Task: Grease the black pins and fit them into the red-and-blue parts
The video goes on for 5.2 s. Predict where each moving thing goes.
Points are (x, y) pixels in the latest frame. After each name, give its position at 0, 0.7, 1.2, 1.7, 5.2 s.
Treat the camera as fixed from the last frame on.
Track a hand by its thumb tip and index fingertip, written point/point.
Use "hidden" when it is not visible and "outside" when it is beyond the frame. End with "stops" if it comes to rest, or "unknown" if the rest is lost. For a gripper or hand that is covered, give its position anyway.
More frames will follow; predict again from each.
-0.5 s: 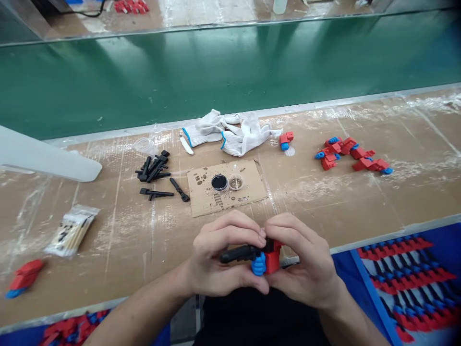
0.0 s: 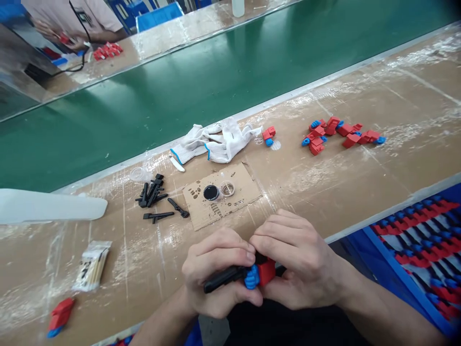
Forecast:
black plastic pin: (230, 275) (216, 277) (207, 299) (233, 245) hidden
red-and-blue plastic part: (261, 274) (250, 289) (244, 308) (255, 262) (452, 309)
left hand: (273, 313)/(255, 263) outside/(263, 225) unknown
right hand: (249, 272)/(252, 259) (231, 313)/(248, 271) (233, 323)/(239, 294) (236, 275)/(248, 249) (435, 304)/(436, 299)

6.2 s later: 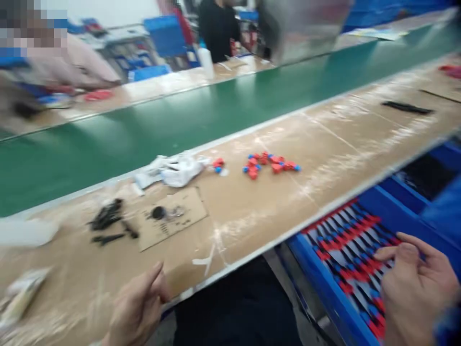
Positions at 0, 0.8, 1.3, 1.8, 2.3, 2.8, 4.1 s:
black plastic pin: (129, 229) (129, 229) (109, 223) (130, 233) (144, 232) (145, 229) (150, 228)
red-and-blue plastic part: (218, 165) (217, 165) (211, 175) (188, 191) (188, 191) (188, 191) hidden
cotton swab: hidden (166, 208) (166, 208) (166, 208) (168, 206) (174, 198) (147, 211)
left hand: (144, 288)/(144, 265) (92, 228)/(114, 217) (108, 224)/(119, 222) (126, 237)/(137, 232) (145, 234)/(150, 231) (144, 231)/(149, 229) (149, 230)/(154, 228)
right hand: (397, 241)/(396, 229) (221, 163)/(215, 163) (212, 175)/(214, 174) (177, 196)/(175, 190) (170, 206)/(168, 207) (176, 192)/(178, 190) (155, 203)/(152, 201)

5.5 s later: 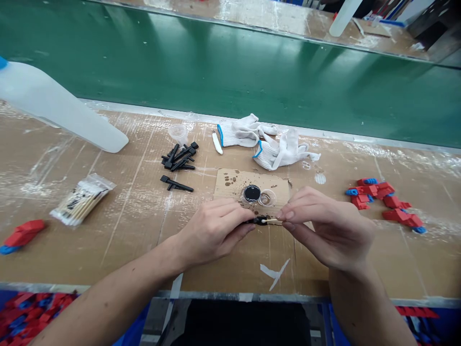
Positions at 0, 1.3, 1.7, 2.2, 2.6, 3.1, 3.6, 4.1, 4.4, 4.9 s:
black plastic pin: (254, 220) (254, 221) (254, 221) (254, 221) (254, 222) (252, 223) (247, 223) (256, 235) (261, 242) (267, 249)
red-and-blue plastic part: (316, 198) (316, 198) (316, 198) (316, 198) (316, 198) (316, 198) (316, 198) (343, 210) (345, 276) (309, 285)
cotton swab: (277, 220) (277, 220) (277, 220) (277, 223) (278, 221) (283, 199) (276, 202) stops
left hand: (253, 223)/(254, 222) (254, 224)/(255, 223) (254, 224)/(255, 223) (254, 225)/(254, 224) (254, 225)/(254, 224) (252, 228)/(253, 225) (247, 226)/(250, 224) (247, 232)/(260, 237) (255, 248)/(268, 244) (261, 256)/(277, 247)
right hand: (285, 224)/(284, 222) (286, 222)/(285, 225) (286, 223)/(286, 227) (286, 224)/(286, 230) (287, 222)/(287, 227) (296, 199)/(295, 196) (340, 193)/(339, 173) (340, 217)/(327, 201) (345, 278)/(340, 263) (344, 269)/(317, 286)

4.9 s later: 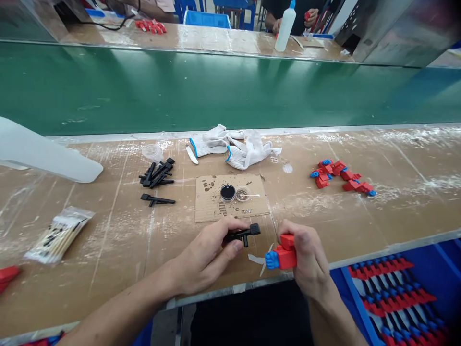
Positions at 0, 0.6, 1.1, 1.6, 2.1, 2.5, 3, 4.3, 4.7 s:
black plastic pin: (243, 234) (244, 237) (243, 240) (244, 242) (246, 244) (246, 247) (247, 250) (264, 299) (251, 290)
red-and-blue plastic part: (282, 256) (262, 251) (262, 254) (261, 256) (260, 255) (259, 254) (262, 256) (282, 320) (270, 309)
left hand: (239, 242)/(250, 230) (248, 258)/(249, 238) (256, 273)/(245, 241) (258, 278)/(249, 248) (255, 277)/(248, 254) (255, 276)/(249, 254) (258, 275)/(241, 262) (263, 345)/(278, 286) outside/(277, 279)
right hand: (298, 232)/(289, 255) (261, 221)/(274, 251) (279, 239)/(255, 228) (279, 234)/(258, 239) (278, 230)/(265, 238) (276, 229)/(264, 243) (278, 245)/(252, 248) unknown

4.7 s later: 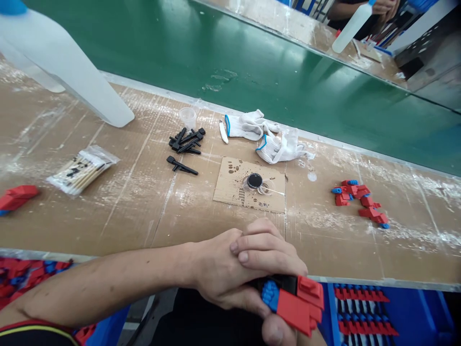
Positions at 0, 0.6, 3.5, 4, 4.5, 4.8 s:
black plastic pin: (281, 283) (305, 292) hidden hidden hidden hidden
red-and-blue plastic part: (292, 305) (307, 308) hidden hidden hidden hidden
left hand: (286, 336)/(303, 280) (317, 327)/(309, 310) (274, 261)/(289, 255) (140, 206)/(151, 204) (175, 168)/(185, 166) (170, 165)/(173, 161)
right hand: (254, 332)/(236, 253) (295, 296)/(296, 279) (425, 341)/(419, 324) (338, 200)/(336, 198) (329, 208)/(328, 195) (284, 196)/(282, 193)

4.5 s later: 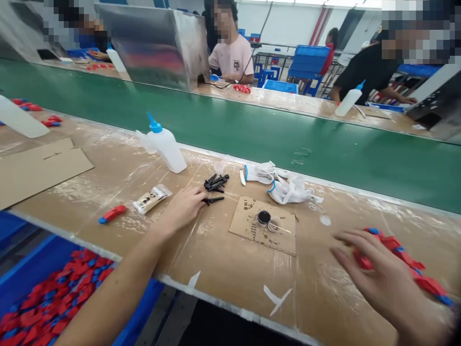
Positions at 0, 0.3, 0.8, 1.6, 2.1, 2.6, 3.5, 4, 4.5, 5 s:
cotton swab: (281, 229) (281, 229) (278, 221) (292, 215) (288, 216) (298, 223) (287, 230) stops
black plastic pin: (212, 200) (210, 196) (226, 193) (251, 215) (254, 219) (265, 230) stops
left hand: (205, 201)/(211, 201) (204, 198)/(206, 195) (232, 180)/(231, 177) (252, 217)/(254, 214) (253, 221)/(255, 221) (266, 232)/(268, 231) (267, 236)/(270, 234) stops
right hand: (337, 251)/(335, 238) (291, 234)/(288, 231) (278, 221)/(274, 223) (296, 210)/(305, 209) (292, 212)/(301, 210) (302, 219)/(315, 217) (287, 234)/(288, 225) stops

